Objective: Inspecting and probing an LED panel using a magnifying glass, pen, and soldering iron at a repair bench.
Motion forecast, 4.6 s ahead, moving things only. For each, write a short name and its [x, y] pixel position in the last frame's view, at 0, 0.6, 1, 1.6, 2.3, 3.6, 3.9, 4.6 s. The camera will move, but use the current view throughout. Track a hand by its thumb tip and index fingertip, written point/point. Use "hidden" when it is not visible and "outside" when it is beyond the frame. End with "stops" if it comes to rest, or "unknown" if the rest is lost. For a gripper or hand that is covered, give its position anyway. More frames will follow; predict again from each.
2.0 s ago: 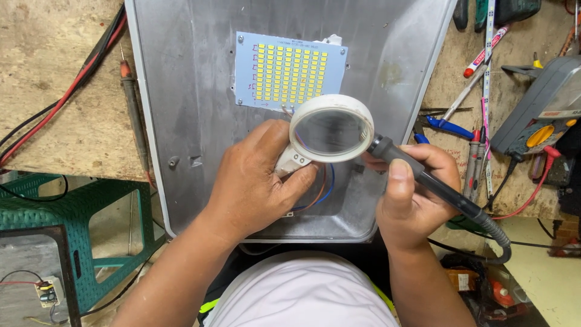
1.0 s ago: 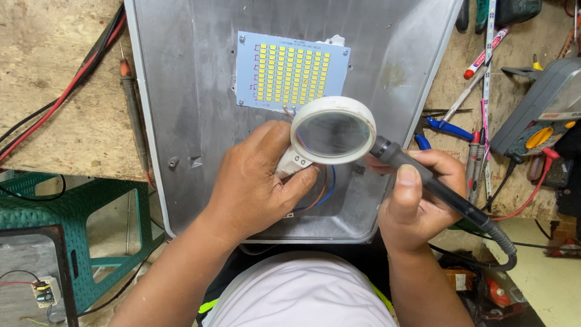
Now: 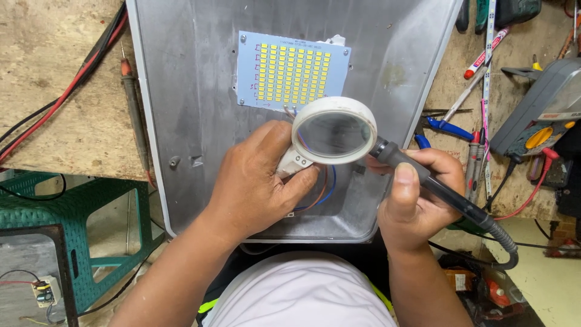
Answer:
white magnifying glass: [333, 132] [332, 132] [307, 130] [284, 107] [285, 107] [300, 120] [302, 122] [326, 132]
black soldering iron: [424, 178] [429, 173] [563, 220] outside outside outside stops
white pen with blue end: [465, 94] [465, 94] [465, 94] [465, 94] [465, 94] [465, 94] [465, 94] [529, 158]
left hand: [306, 168]/[292, 153] [307, 169]/[294, 152] [303, 164]/[303, 133] [290, 145]/[283, 116] [291, 145]/[282, 118] [306, 155]/[298, 115] [303, 158]/[301, 118] [321, 168]/[311, 142]
right hand: [406, 169]/[413, 159] [421, 171]/[429, 160] [578, 234]/[572, 222] outside outside [498, 161]/[501, 146] [475, 155]/[478, 138] [532, 143]/[535, 139]

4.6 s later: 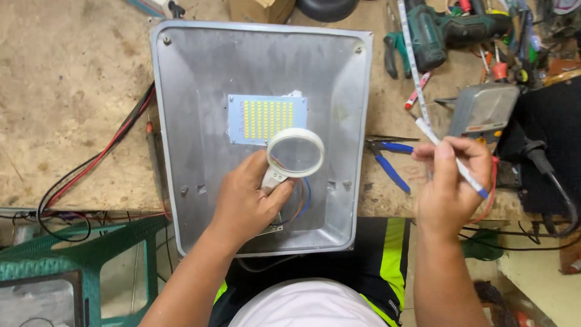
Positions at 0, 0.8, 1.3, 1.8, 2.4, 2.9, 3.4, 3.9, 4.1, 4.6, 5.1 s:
white pen with blue end: [452, 158] [334, 199] [333, 200] [326, 200] stops
left hand: [294, 182]/[284, 163] [287, 180]/[274, 171] stops
right hand: [444, 145]/[448, 142] [318, 183]/[317, 174] [309, 177]/[321, 173] [301, 178]/[316, 170] stops

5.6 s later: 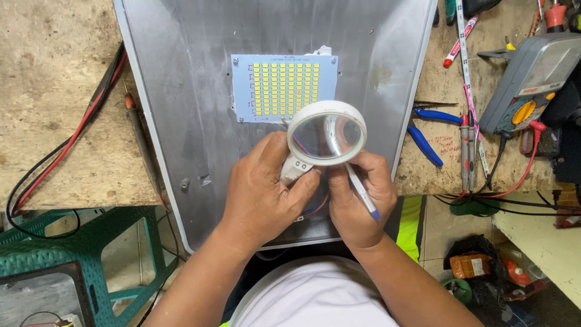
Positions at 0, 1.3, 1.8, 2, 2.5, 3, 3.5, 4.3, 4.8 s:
white magnifying glass: [326, 134] [324, 135] [324, 135] [325, 135] [326, 134] [327, 135] [326, 135] [264, 110] [296, 121]
white pen with blue end: [360, 188] [360, 188] [357, 187] [356, 188] [355, 189] [357, 190] [357, 189] [335, 156] [411, 138]
left hand: [313, 170]/[294, 159] [311, 170]/[296, 157] [309, 170]/[294, 158] [311, 169]/[296, 156] [310, 170]/[296, 157] [312, 170]/[296, 158] [310, 171]/[298, 155] [292, 146]/[272, 147] [306, 156]/[282, 131]
right hand: [333, 165]/[347, 154] [334, 167]/[345, 155] [333, 164]/[347, 153] [332, 169]/[344, 156] [333, 168]/[345, 156] [333, 169]/[344, 158] [333, 170]/[344, 157] [325, 154]/[322, 164] [400, 149]/[407, 111]

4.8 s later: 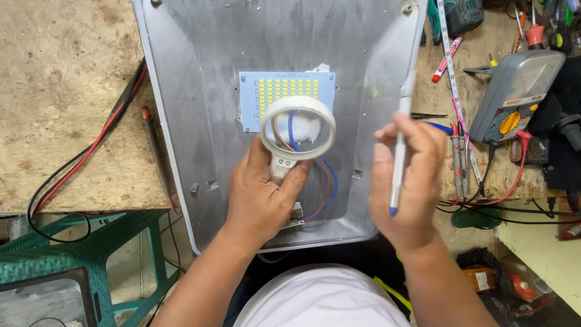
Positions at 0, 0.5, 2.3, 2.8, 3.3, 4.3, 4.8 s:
white magnifying glass: [297, 130] [294, 137] hidden hidden [245, 150] [274, 135] [296, 139]
white pen with blue end: [401, 145] [467, 147] [402, 153] stops
green cordless drill: [461, 15] [461, 15] outside outside outside outside outside
metal tweezers: [428, 116] [428, 116] [428, 116] [428, 116] [428, 116] [428, 116] [397, 103]
right hand: [390, 154]/[395, 120] [455, 144]/[472, 120] [514, 15]/outside outside outside [400, 137]/[403, 128] [398, 108]/[405, 97]

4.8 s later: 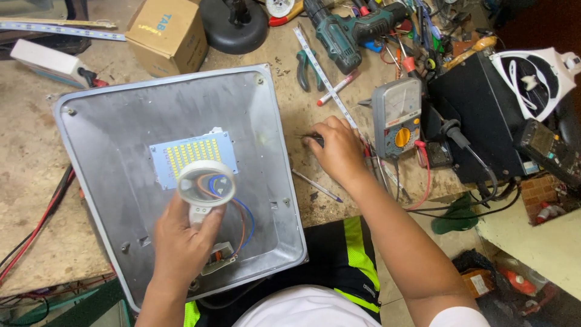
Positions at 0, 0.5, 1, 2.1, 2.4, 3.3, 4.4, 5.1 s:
white magnifying glass: [205, 185] [217, 186] [224, 189] [227, 188] [198, 185] [123, 195] [228, 184] [228, 185]
metal tweezers: [309, 136] [308, 133] [321, 117] hidden hidden [222, 196] hidden hidden
blue-handled cutters: [328, 153] [322, 159] [311, 151] stops
left hand: [218, 207]/[209, 187] [225, 211]/[210, 199] [226, 213]/[211, 204] [222, 217]/[209, 207] [208, 206]/[191, 186] [185, 199]/[172, 209] [232, 208]/[208, 200] [233, 208]/[209, 202]
right hand: [307, 141]/[311, 131] [316, 138]/[315, 135] [307, 123]/[310, 120] [236, 183]/[241, 176] [228, 187]/[230, 180] [231, 198]/[220, 193] [232, 174]/[238, 175] [232, 174]/[239, 176]

